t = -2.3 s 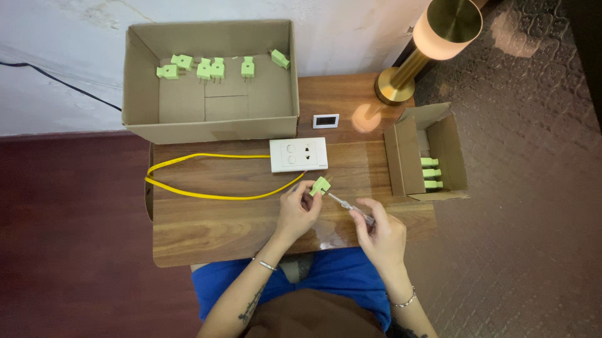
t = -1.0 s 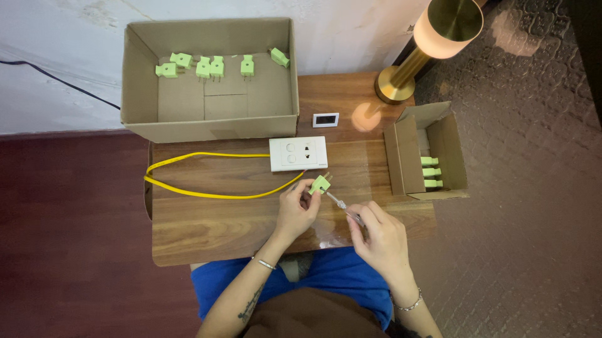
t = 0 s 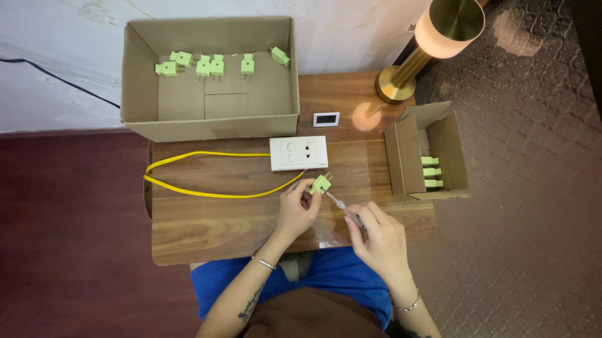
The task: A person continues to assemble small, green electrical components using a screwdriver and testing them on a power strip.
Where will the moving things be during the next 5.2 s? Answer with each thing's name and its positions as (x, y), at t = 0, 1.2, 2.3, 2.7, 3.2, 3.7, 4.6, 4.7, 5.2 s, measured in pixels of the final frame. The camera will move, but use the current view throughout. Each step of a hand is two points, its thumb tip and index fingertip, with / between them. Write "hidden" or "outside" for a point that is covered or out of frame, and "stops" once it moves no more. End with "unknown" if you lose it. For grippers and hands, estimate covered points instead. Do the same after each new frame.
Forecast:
right hand: (347, 219)/(345, 215) (345, 209)/(355, 211) (346, 212)/(349, 208) (346, 213)/(349, 209) (342, 210)/(347, 208) stops

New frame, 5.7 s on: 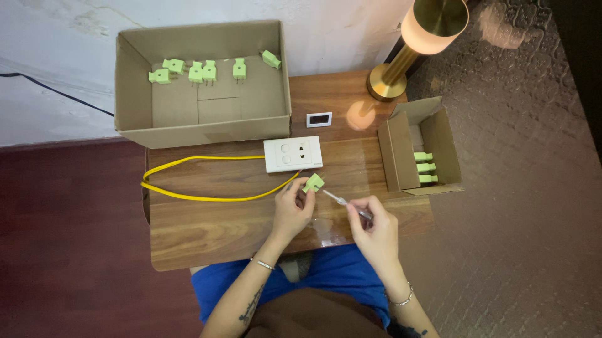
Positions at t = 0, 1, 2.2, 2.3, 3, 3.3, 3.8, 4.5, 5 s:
clear-handled tester screwdriver: (347, 205) (342, 167) stops
green two-pin plug: (314, 183) (338, 189) hidden hidden hidden hidden hidden hidden hidden
left hand: (307, 191)/(308, 182) (334, 193)/(334, 187) (412, 143)/(418, 144) (408, 143)/(414, 145) (409, 151)/(417, 153) (406, 164)/(411, 160) (414, 145)/(420, 153) (421, 143)/(424, 153) (422, 143)/(424, 152)
right hand: (347, 207)/(349, 205) (336, 177)/(345, 175) (342, 178)/(351, 183) (342, 179)/(351, 183) (344, 179)/(352, 183) (345, 178)/(353, 182) (346, 179)/(353, 183) (354, 175)/(360, 179) (354, 173)/(361, 177)

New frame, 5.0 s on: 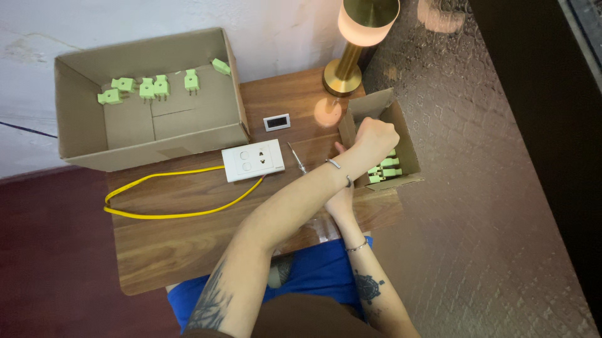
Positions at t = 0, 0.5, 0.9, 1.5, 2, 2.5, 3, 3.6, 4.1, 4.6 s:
green two-pin plug: (221, 66) (221, 66) (221, 66) (221, 66) (221, 66) (218, 67) (224, 132) (278, 194) stops
left hand: (383, 134)/(385, 144) (380, 138)/(384, 146) (384, 136)/(388, 142) (342, 108)/(320, 119) (204, 71)/(219, 64) (219, 63)/(222, 65) (222, 143)/(209, 119) (271, 199)/(271, 190) (270, 198)/(268, 189) (281, 198)/(274, 184)
right hand: (321, 172)/(328, 175) (321, 172)/(328, 175) (323, 174)/(330, 176) (317, 172)/(315, 166) (317, 171)/(311, 167) (317, 171)/(311, 169) (316, 172)/(311, 168) (315, 174)/(310, 169) (314, 174)/(310, 168) (303, 180)/(307, 172)

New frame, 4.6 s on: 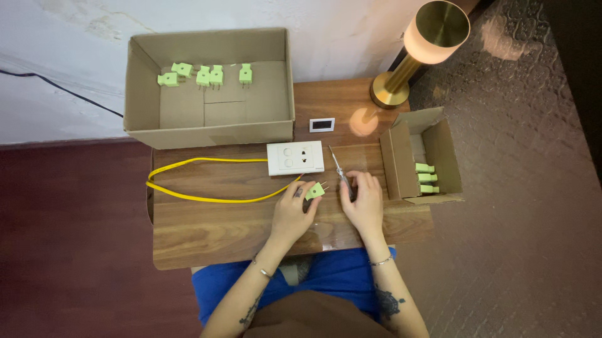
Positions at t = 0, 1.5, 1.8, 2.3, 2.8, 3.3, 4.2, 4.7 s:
clear-handled tester screwdriver: (341, 174) (331, 184) (328, 184) (328, 182) (324, 184) stops
right hand: (341, 184)/(345, 176) (315, 182)/(324, 181) (314, 184)/(321, 182) (313, 183)/(321, 182) (311, 186)/(316, 181) (312, 186)/(311, 188) (313, 186)/(312, 184) (310, 198)/(314, 171)

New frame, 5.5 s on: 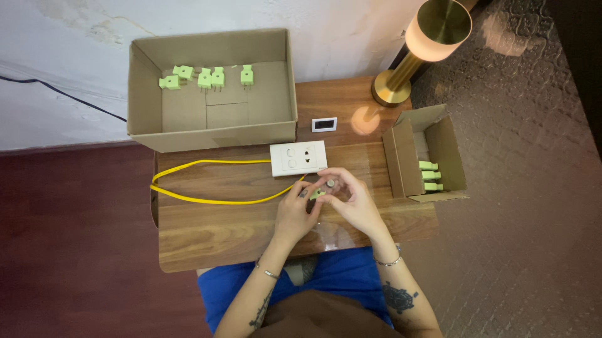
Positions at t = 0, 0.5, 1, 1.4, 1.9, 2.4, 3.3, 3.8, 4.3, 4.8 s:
right hand: (313, 198)/(317, 169) (323, 187)/(317, 180) (317, 194)/(319, 173) (320, 188)/(316, 180) (313, 195)/(316, 181) (320, 190)/(317, 167) (319, 190)/(319, 167) (322, 187)/(322, 180) (317, 194)/(323, 171) (327, 184)/(317, 175)

